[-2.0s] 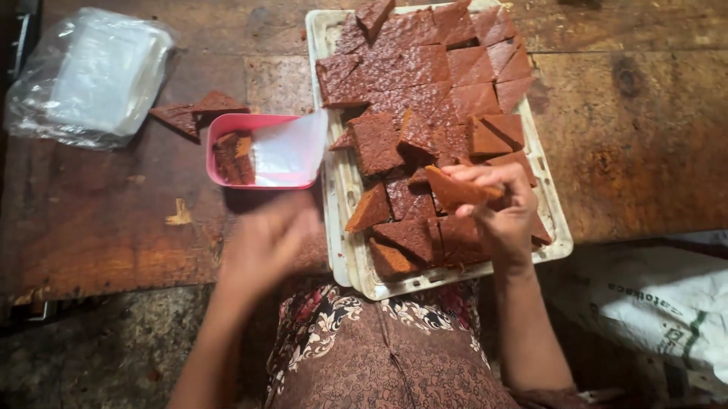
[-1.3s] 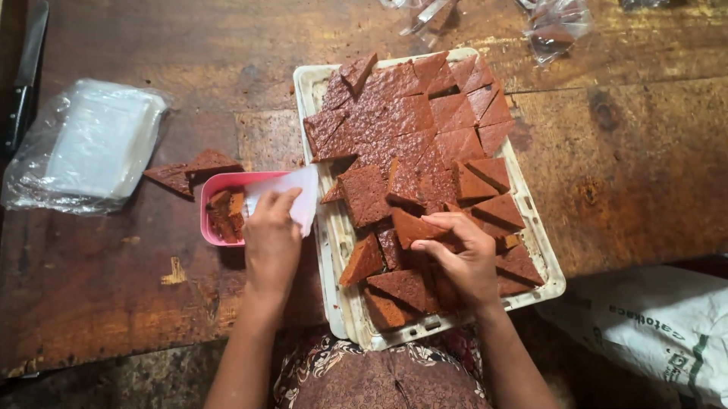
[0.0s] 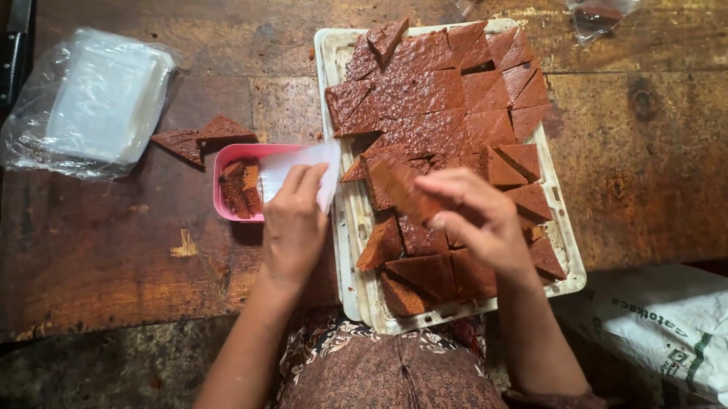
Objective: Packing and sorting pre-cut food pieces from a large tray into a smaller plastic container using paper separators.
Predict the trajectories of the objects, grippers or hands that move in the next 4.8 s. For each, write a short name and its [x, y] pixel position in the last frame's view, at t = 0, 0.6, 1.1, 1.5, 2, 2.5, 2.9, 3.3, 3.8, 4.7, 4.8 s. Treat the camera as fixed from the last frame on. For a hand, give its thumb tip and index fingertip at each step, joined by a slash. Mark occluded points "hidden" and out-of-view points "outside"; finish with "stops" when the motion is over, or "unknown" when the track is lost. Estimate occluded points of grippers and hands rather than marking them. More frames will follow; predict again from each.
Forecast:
brown triangular cake slice: [404, 190] [383, 204] hidden hidden hidden hidden hidden hidden hidden hidden hidden
brown triangular cake slice: [387, 38] [387, 38] [387, 38] [385, 104] [383, 202] [423, 174] hidden hidden hidden hidden hidden
brown triangular cake slice: [362, 60] [362, 60] [362, 60] [362, 60] [362, 60] [362, 60] [365, 98] [370, 155] hidden hidden hidden
brown triangular cake slice: [344, 99] [344, 99] [344, 99] [344, 99] [344, 99] [344, 99] [344, 99] [344, 99] [344, 99] [454, 181] [461, 204]
small clear plastic bag: [305, 170] [358, 178] hidden hidden hidden hidden hidden hidden hidden hidden hidden
small clear plastic bag: hidden hidden hidden hidden [347, 177] [398, 161] hidden hidden hidden hidden hidden
left hand: [320, 187]/[332, 170] [355, 196]/[379, 156] [346, 185]/[332, 144] [329, 185]/[313, 187] [330, 197]/[343, 165] [384, 205]/[397, 176] [317, 190]/[317, 190] [313, 185]/[317, 145] [339, 188]/[347, 149] [357, 201]/[379, 159] [375, 202]/[394, 156]
right hand: [423, 224]/[414, 193] [390, 221]/[392, 181] outside [392, 48]/[415, 54] [394, 217]/[389, 181] [452, 71]/[497, 49] [381, 67]/[358, 49] [375, 189]/[349, 151] [481, 30]/[472, 27] [458, 205]/[450, 164] [464, 231]/[452, 184]

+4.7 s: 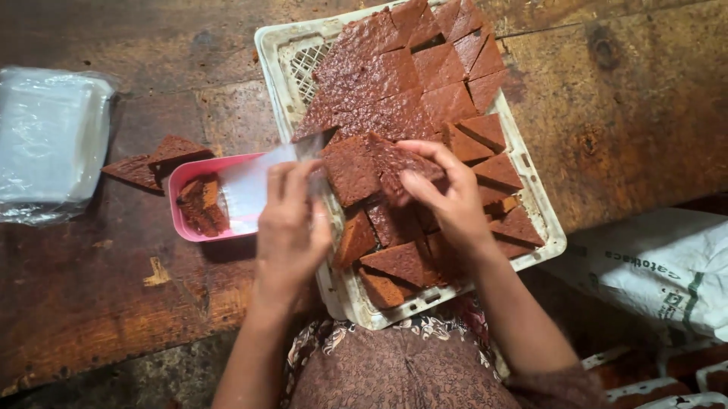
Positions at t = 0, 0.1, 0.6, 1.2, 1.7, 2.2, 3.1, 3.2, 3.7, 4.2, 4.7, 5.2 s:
brown triangular cake slice: [400, 170] [410, 193] [398, 193] hidden hidden hidden hidden hidden hidden hidden hidden hidden
brown triangular cake slice: hidden hidden hidden [405, 193] [449, 180] [418, 197] hidden hidden hidden hidden hidden hidden
brown triangular cake slice: hidden hidden hidden hidden hidden hidden [455, 193] [455, 193] [450, 200] [491, 174] hidden hidden
brown triangular cake slice: [485, 131] [485, 131] [485, 131] [485, 131] [485, 131] [485, 131] [485, 131] [485, 131] [485, 131] [485, 125] [486, 119] [424, 209]
small clear plastic bag: [305, 153] [313, 150] [397, 191] hidden hidden hidden hidden hidden hidden hidden hidden hidden
small clear plastic bag: hidden hidden hidden [266, 177] [258, 172] [372, 150] hidden hidden hidden hidden hidden hidden
small clear plastic bag: hidden hidden hidden hidden hidden hidden hidden [250, 177] [298, 159] [493, 170] hidden hidden
small clear plastic bag: hidden hidden hidden hidden hidden hidden hidden hidden hidden hidden [266, 171] [313, 165]
left hand: [310, 206]/[322, 160] [328, 205]/[335, 155] [420, 255]/[451, 223] [285, 192]/[269, 195] [294, 208]/[304, 162] [384, 214]/[411, 167] [285, 193]/[260, 154] [284, 204]/[269, 160] [335, 203]/[357, 163] [392, 223]/[419, 200] [284, 186]/[264, 190] [352, 200]/[369, 166]
right hand: [408, 195]/[396, 154] [416, 220]/[399, 174] [406, 214]/[394, 190] [408, 204]/[404, 183] [471, 189]/[465, 169] [420, 217]/[427, 187] [613, 92]/[607, 82] [493, 165]/[484, 154] [461, 210]/[461, 176] [515, 111]/[541, 71] [501, 132]/[498, 99] [428, 235]/[407, 191]

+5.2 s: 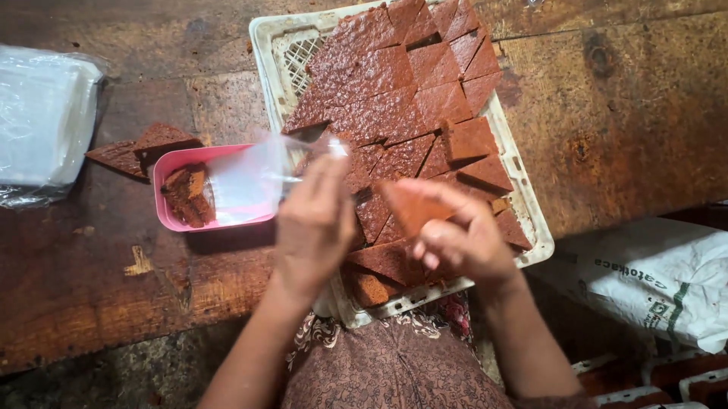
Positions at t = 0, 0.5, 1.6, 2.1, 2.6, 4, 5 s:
brown triangular cake slice: [416, 207] [587, 70] hidden hidden hidden hidden hidden
brown triangular cake slice: [468, 141] [468, 141] [412, 218] [431, 229] hidden hidden hidden
brown triangular cake slice: [487, 174] [487, 174] [487, 174] [487, 174] [487, 174] hidden [450, 178]
small clear plastic bag: [305, 157] [564, 59] hidden hidden hidden hidden hidden
left hand: [343, 195]/[362, 160] [312, 185]/[331, 150] [381, 219]/[401, 178] [385, 214]/[405, 171] [287, 176]/[282, 130] [394, 235]/[421, 204] [301, 203]/[314, 153]
right hand: [418, 233]/[400, 188] [588, 64]/[589, 79] [394, 229]/[401, 198] [425, 240]/[436, 217] [563, 98]/[608, 45] [469, 159]/[479, 141] [455, 177]/[463, 149]

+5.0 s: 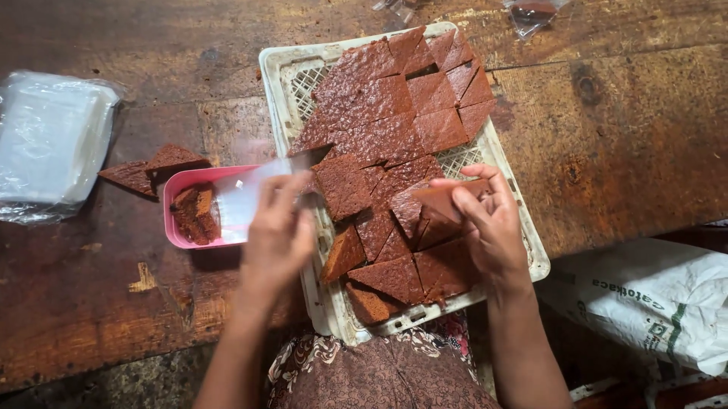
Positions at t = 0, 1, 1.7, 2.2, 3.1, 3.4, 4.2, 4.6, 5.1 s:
brown triangular cake slice: [407, 209] [405, 217] [395, 198] hidden hidden hidden hidden hidden hidden
brown triangular cake slice: hidden hidden hidden hidden [424, 177] [412, 197] hidden hidden hidden
brown triangular cake slice: hidden hidden hidden hidden hidden [427, 149] [427, 149] [438, 166] [394, 188]
small clear plastic bag: hidden [259, 184] [378, 188] hidden hidden hidden hidden hidden hidden
small clear plastic bag: hidden hidden hidden hidden [254, 192] [274, 174] hidden hidden hidden
small clear plastic bag: hidden hidden hidden hidden hidden hidden hidden [259, 181] [391, 177]
left hand: [307, 221]/[320, 174] [277, 207]/[267, 206] [401, 241]/[420, 212] [274, 213]/[270, 186] [243, 218]/[246, 212] [302, 214]/[317, 178] [276, 211]/[269, 167] [283, 210]/[279, 194] [408, 242]/[431, 217]
right hand: [453, 198]/[460, 172] [417, 215]/[393, 203] [396, 213]/[410, 196] [335, 199]/[331, 148] [414, 208]/[417, 181] [421, 221]/[411, 183] [483, 82]/[515, 37] [441, 177]/[459, 151] [395, 218]/[413, 185]

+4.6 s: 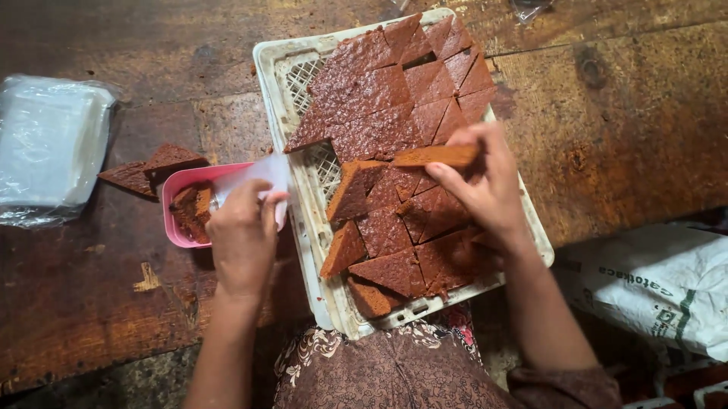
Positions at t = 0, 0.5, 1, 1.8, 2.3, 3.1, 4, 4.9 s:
brown triangular cake slice: [437, 157] [392, 182] hidden hidden hidden hidden hidden hidden
brown triangular cake slice: [354, 189] [354, 189] [344, 195] [378, 172] hidden hidden hidden hidden
brown triangular cake slice: hidden hidden hidden hidden [363, 183] [394, 201] hidden hidden
brown triangular cake slice: [342, 249] [342, 249] [342, 249] [342, 249] [342, 249] hidden [348, 193] hidden
small clear plastic bag: [256, 178] [388, 171] hidden hidden hidden hidden hidden hidden
small clear plastic bag: hidden hidden [255, 181] [375, 169] hidden hidden hidden hidden
small clear plastic bag: hidden hidden hidden hidden hidden [328, 156] [363, 180] hidden
left hand: [281, 207]/[276, 191] [407, 236]/[429, 211] [272, 204]/[266, 194] [390, 223]/[410, 197] [278, 210]/[270, 176] [360, 221]/[372, 172] [376, 241]/[396, 191] [266, 193]/[269, 183]
right hand: [440, 169]/[458, 141] [394, 211]/[411, 178] [358, 207]/[349, 172] [383, 194]/[404, 175] [374, 152]/[371, 111] [376, 208]/[396, 177] [390, 230]/[380, 221] [368, 222]/[349, 183]

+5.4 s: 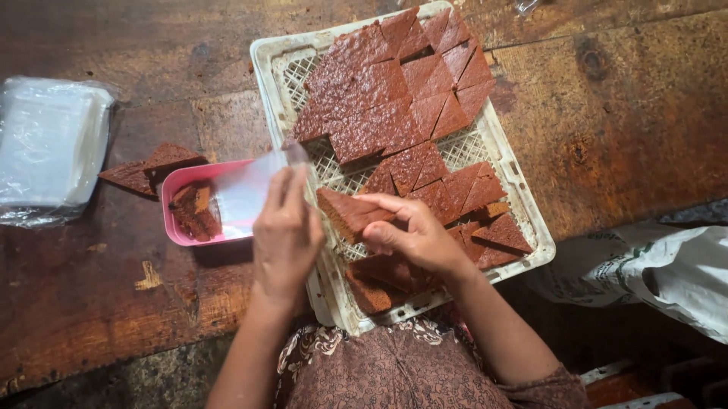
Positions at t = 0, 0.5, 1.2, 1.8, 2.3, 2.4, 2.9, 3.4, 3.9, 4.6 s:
brown triangular cake slice: [387, 270] [387, 270] [385, 204] [422, 163] [383, 180] [376, 182] hidden hidden hidden hidden
brown triangular cake slice: hidden hidden hidden [392, 199] [396, 195] [397, 194] [400, 191] [377, 208] hidden hidden
brown triangular cake slice: [370, 293] [370, 293] [370, 293] [370, 293] [370, 293] [370, 293] [370, 293] [370, 293] [370, 293] [399, 211]
small clear plastic bag: hidden hidden [257, 177] [260, 167] [382, 164] [379, 178] hidden hidden hidden hidden
small clear plastic bag: hidden hidden hidden hidden hidden hidden [252, 180] [316, 171] hidden hidden
left hand: [316, 215]/[318, 173] [292, 197]/[285, 149] [267, 192]/[252, 197] [299, 209]/[313, 168] [402, 236]/[415, 198] [399, 247]/[414, 207] [276, 199]/[265, 195] [327, 212]/[343, 159] [283, 191]/[267, 149] [290, 207]/[299, 179]
right hand: [359, 231]/[348, 199] [449, 91]/[494, 28] [401, 226]/[391, 193] [449, 170]/[433, 134] [402, 196]/[404, 166] [396, 184]/[402, 137] [379, 197]/[414, 171] [372, 221]/[382, 188] [441, 179]/[446, 130] [421, 229]/[406, 200]

